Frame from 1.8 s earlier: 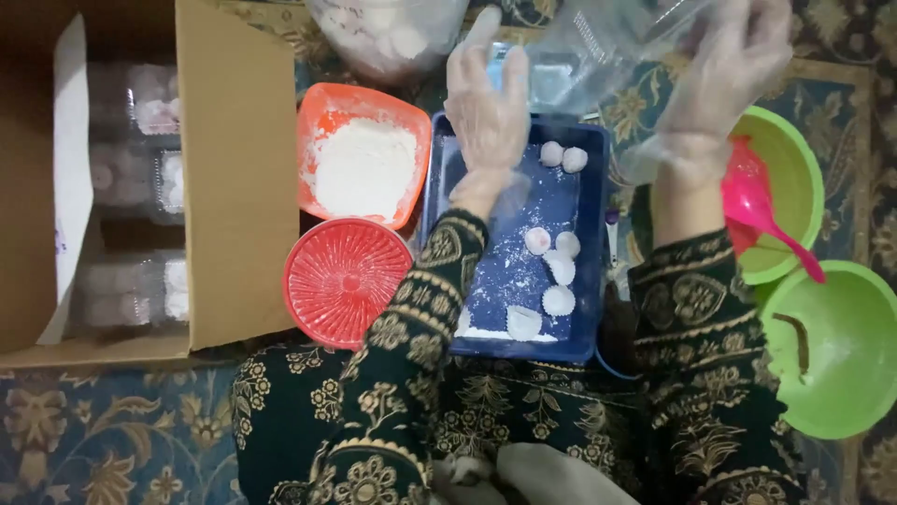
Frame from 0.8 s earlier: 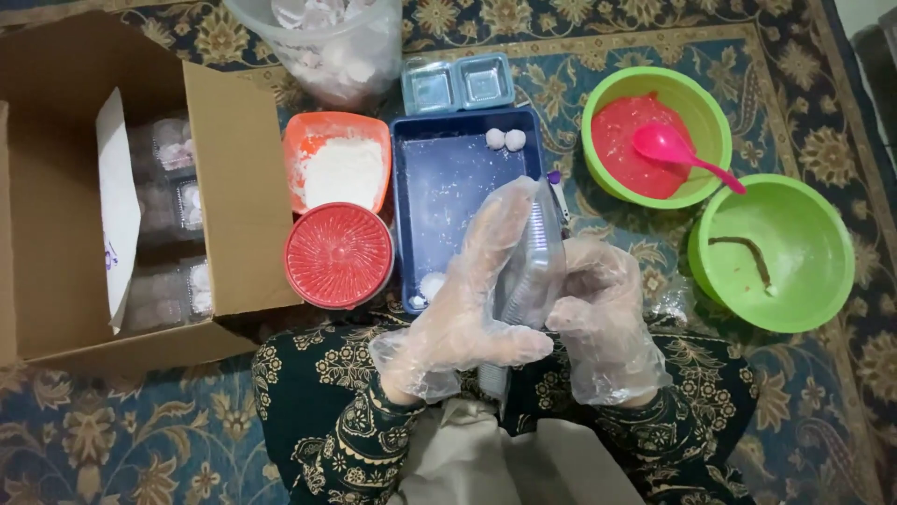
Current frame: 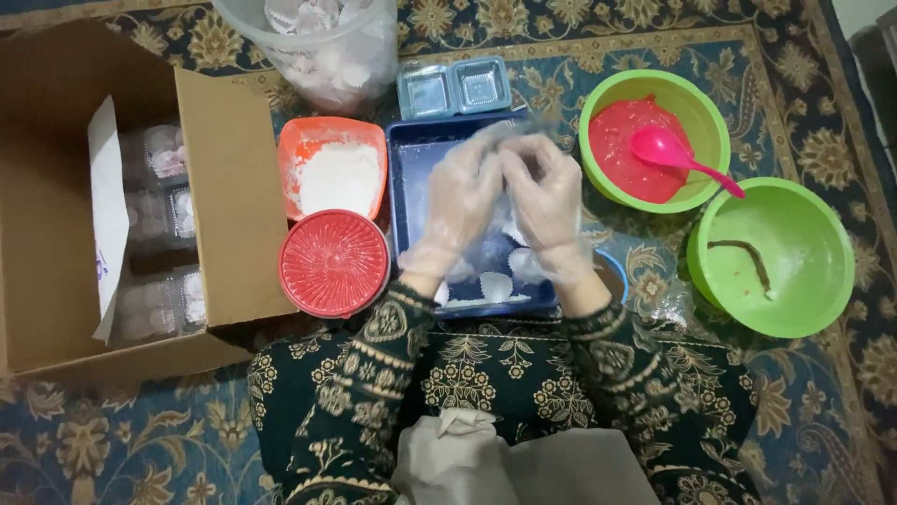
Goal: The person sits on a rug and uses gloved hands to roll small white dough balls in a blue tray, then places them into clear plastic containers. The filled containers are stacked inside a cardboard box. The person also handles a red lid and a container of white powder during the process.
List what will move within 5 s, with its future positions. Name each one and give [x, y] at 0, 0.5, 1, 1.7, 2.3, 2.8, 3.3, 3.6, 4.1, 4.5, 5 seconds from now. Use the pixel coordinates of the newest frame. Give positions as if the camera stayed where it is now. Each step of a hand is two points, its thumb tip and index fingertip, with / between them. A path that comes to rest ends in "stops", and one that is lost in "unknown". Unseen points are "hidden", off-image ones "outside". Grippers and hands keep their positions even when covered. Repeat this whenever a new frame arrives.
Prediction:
stack of clear plastic clamshell containers: [493, 189] [461, 98] [451, 85] stops
single clear plastic clamshell container: hidden [639, 106] [633, 133] [489, 173] [347, 260] stops
pinkish-white dough ball: [496, 215] [496, 215] [496, 215] [496, 215] [496, 215] [496, 215] [496, 217] [495, 217] [488, 235] [495, 244] [490, 231]
white fluted paper cup: [517, 229] [517, 229] [517, 229] hidden hidden [474, 247] [463, 239] stops
left hand: [499, 156]/[510, 127] [461, 150]/[435, 111] [426, 74]/[423, 93] [462, 179]/[468, 150] [319, 218]/[319, 207] [296, 231]/[294, 218] stops
right hand: [502, 155]/[501, 152] [571, 210]/[650, 132] [640, 161]/[646, 153] [511, 166]/[504, 164] [507, 246]/[511, 249] [481, 251]/[483, 254] [506, 223]/[496, 206] [502, 220]/[497, 205] [487, 254]/[482, 223] [488, 247]/[492, 235] [503, 242]/[492, 210]

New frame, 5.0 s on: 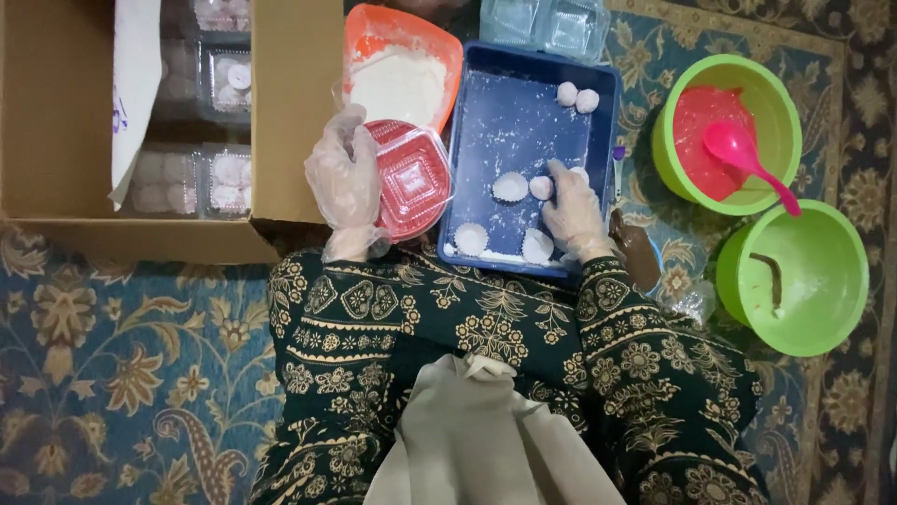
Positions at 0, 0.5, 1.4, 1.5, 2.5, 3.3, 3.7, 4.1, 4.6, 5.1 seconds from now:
pinkish-white dough ball: [541, 187] [539, 193] [512, 186] [512, 186] [409, 165] [387, 175] stops
white fluted paper cup: [510, 187] [510, 187] [510, 187] [510, 187] [408, 168] [387, 178] stops
white fluted paper cup: [471, 238] [471, 238] [471, 238] [471, 238] [471, 238] [471, 238] [471, 238] [491, 228] [514, 215] [513, 215]
left hand: [362, 129]/[361, 115] [361, 129]/[362, 117] [357, 131]/[358, 118] [357, 132]/[358, 118] [345, 137]/[340, 145] [347, 153]/[329, 136] [385, 167]/[347, 125] [538, 208]/[531, 197] [529, 211]/[518, 210] [525, 217]/[515, 213]
right hand: [551, 201]/[549, 165] [543, 205]/[537, 178] [540, 176]/[546, 172] [543, 175]/[545, 169] [421, 173]/[409, 150] [491, 157]/[491, 145] [500, 216]/[506, 217] [519, 216]/[516, 216] [524, 208]/[526, 205] [515, 210]/[520, 206]

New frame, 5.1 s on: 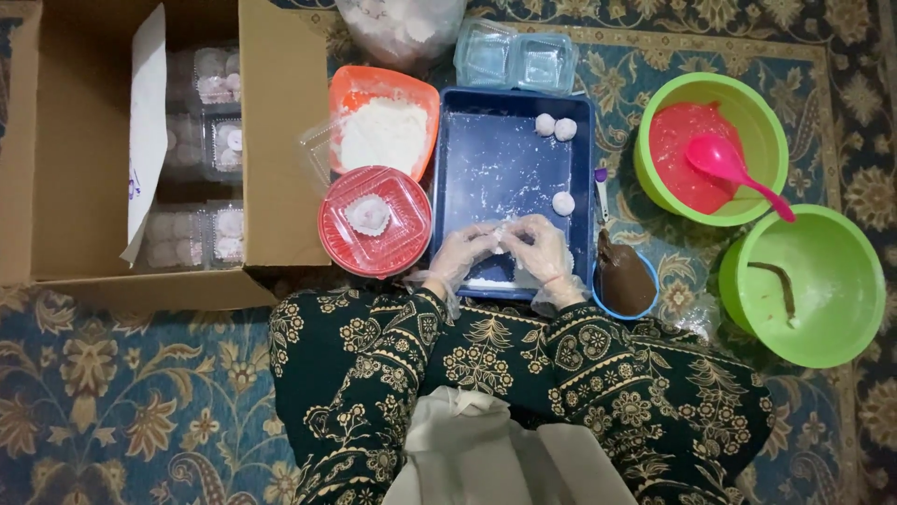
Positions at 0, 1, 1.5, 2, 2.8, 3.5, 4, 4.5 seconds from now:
white dough ball: [563, 203] [563, 197] [540, 189] [517, 193] [476, 220] [479, 224] stops
white fluted paper cup: [500, 238] [486, 222] stops
left hand: [507, 240]/[500, 237] [482, 213]/[475, 212] [484, 223]/[486, 223] [477, 216]/[467, 211] [463, 215]/[477, 208] [467, 202]/[487, 197] [496, 208]/[491, 197] [483, 202]/[481, 191]
right hand: [501, 233]/[506, 229] [569, 194]/[562, 187] [539, 190]/[547, 183] [514, 198]/[515, 184] [472, 230]/[472, 213] [475, 227]/[487, 219] [484, 228]/[489, 220] [525, 195]/[520, 189]

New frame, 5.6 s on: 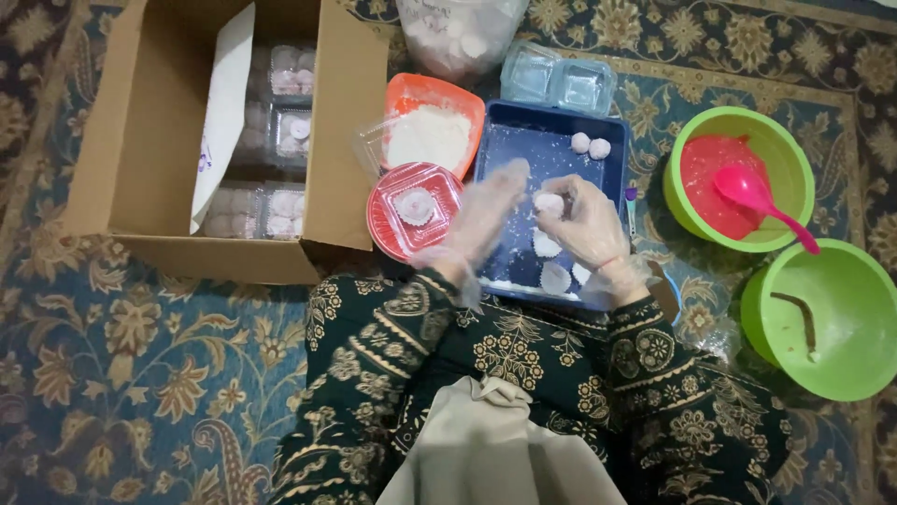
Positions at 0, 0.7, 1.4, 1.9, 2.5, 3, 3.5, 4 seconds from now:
white dough ball: [549, 203] [440, 183] [432, 198] stops
white dough ball: [580, 142] [580, 142] [580, 142] [580, 142] [580, 142] [572, 144] [529, 193] [545, 197]
white fluted paper cup: [549, 206] [440, 186] [432, 201] stops
white fluted paper cup: [547, 243] [547, 243] [547, 243] [551, 239] [528, 225] [524, 210] [514, 217] [511, 229]
left hand: [526, 201]/[526, 184] [438, 227]/[422, 204] [430, 208]/[420, 186] [548, 233]/[542, 233] [522, 224]/[515, 234] [522, 210]/[513, 224] [508, 221]/[502, 224] [498, 214]/[511, 207]
right hand: [531, 216]/[543, 194] [430, 194]/[439, 173] [452, 194]/[452, 178] [571, 240]/[566, 230] [572, 179]/[571, 172] [573, 160]/[577, 145] [528, 201]/[526, 182] [535, 193]/[545, 181]

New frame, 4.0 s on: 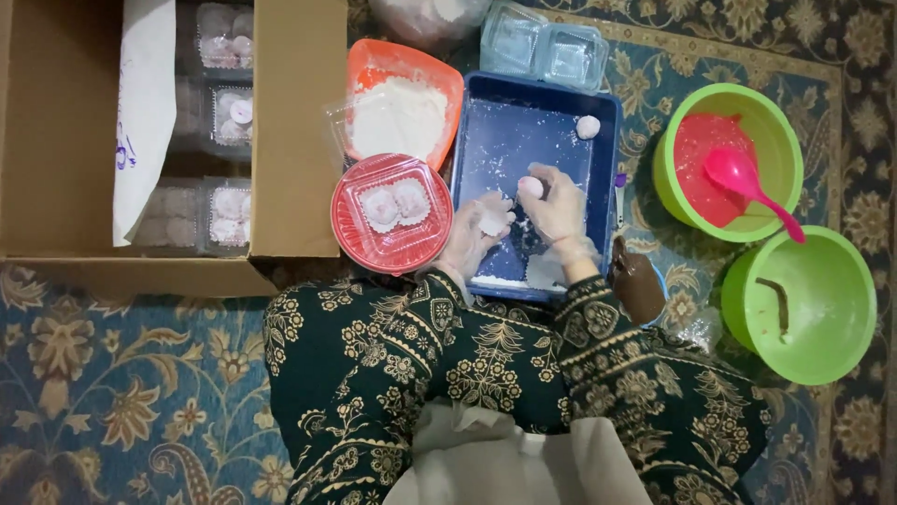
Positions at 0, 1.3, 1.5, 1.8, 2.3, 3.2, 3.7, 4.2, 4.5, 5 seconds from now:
white dough ball: [530, 188] [554, 213] [567, 198] [473, 213] [402, 237] [398, 239] stops
white fluted paper cup: [492, 220] [553, 215] [566, 200] [473, 216] [403, 240] [398, 242] stops
white fluted paper cup: [542, 271] [542, 271] [542, 271] [542, 271] [542, 271] hidden hidden hidden [548, 273] [514, 233]
left hand: [478, 206]/[491, 196] [529, 242]/[525, 208] [428, 219]/[424, 192] [412, 237]/[394, 180] [391, 204]/[393, 169] [444, 218]/[446, 200] [560, 248]/[553, 206] [538, 179]/[547, 175] [552, 258]/[544, 262] [505, 237]/[505, 237]
right hand: [519, 185]/[529, 170] [537, 217]/[547, 197] [552, 203]/[559, 183] [462, 223]/[457, 195] [416, 246]/[408, 226] [518, 210]/[512, 201] [517, 222]/[526, 187] [544, 231]/[533, 230] [588, 233]/[577, 225] [578, 172]/[584, 153]

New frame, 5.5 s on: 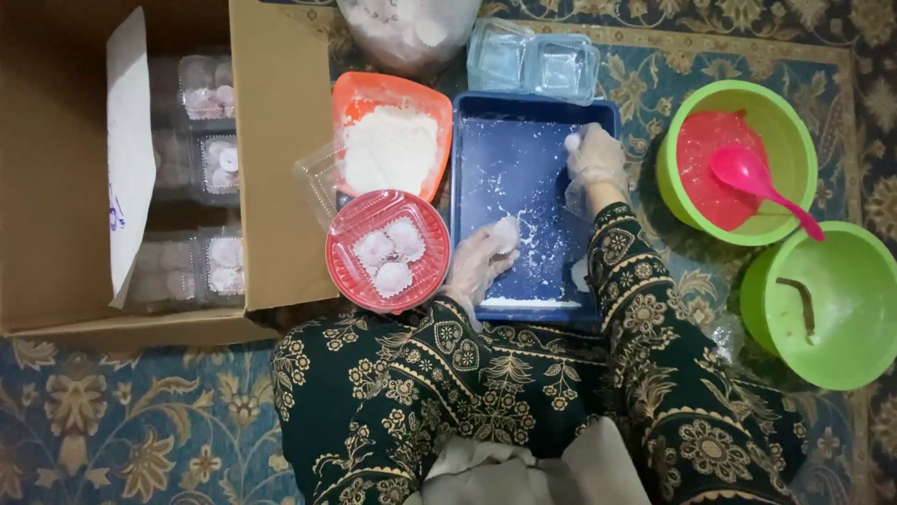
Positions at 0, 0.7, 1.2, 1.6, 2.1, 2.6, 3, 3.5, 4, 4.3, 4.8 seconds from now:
white dough ball: [573, 143] [528, 206] [524, 213] [539, 217] [505, 244] [513, 251] [557, 242] [537, 228] [434, 246] [422, 254] [408, 260]
white fluted paper cup: [505, 234] [502, 246] [502, 241] [500, 240] [505, 247] [513, 254] [557, 245] [537, 233] [434, 250] [422, 258] [408, 264]
left hand: [507, 238]/[505, 227] [500, 236]/[499, 220] [499, 232]/[496, 222] [524, 255]/[504, 219] [504, 239]/[504, 216] [499, 220]/[527, 219] [544, 266]/[532, 238] [431, 270]/[400, 193] [409, 234]/[399, 188] [403, 232]/[390, 192] [404, 233]/[378, 194]
right hand: [572, 146]/[578, 138] [521, 209]/[526, 186] [515, 228]/[524, 200] [526, 222]/[536, 201] [520, 236]/[527, 225] [492, 264]/[508, 229] [538, 253]/[549, 225] [525, 242]/[532, 217] [428, 258]/[433, 230] [427, 264]/[424, 236] [416, 263]/[419, 249]

